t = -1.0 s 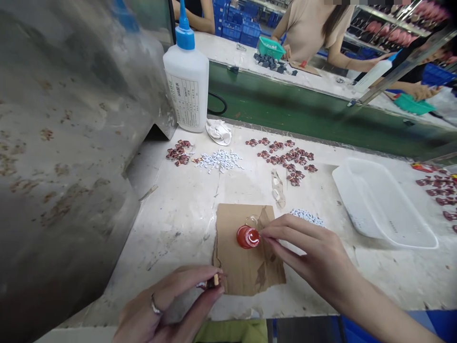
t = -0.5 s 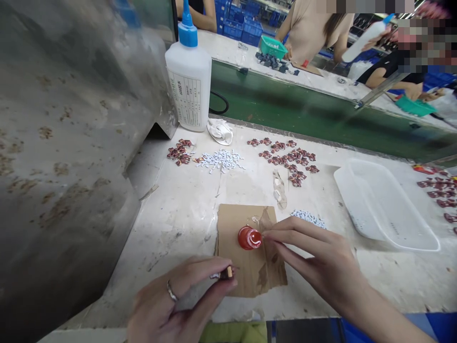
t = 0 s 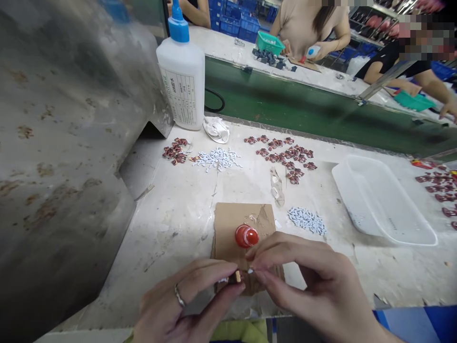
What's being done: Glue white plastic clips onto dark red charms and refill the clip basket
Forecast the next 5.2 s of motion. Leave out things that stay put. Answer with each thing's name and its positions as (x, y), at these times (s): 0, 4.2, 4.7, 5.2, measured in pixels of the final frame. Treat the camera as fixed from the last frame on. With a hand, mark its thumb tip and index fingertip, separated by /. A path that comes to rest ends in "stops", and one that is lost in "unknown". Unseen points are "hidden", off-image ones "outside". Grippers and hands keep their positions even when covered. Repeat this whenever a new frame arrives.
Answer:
small white plastic clip: hidden hidden (269, 231) (257, 234)
right hand: (257, 271)/(250, 279) (313, 247)/(290, 240) (279, 232)/(274, 237) (270, 237)/(257, 238)

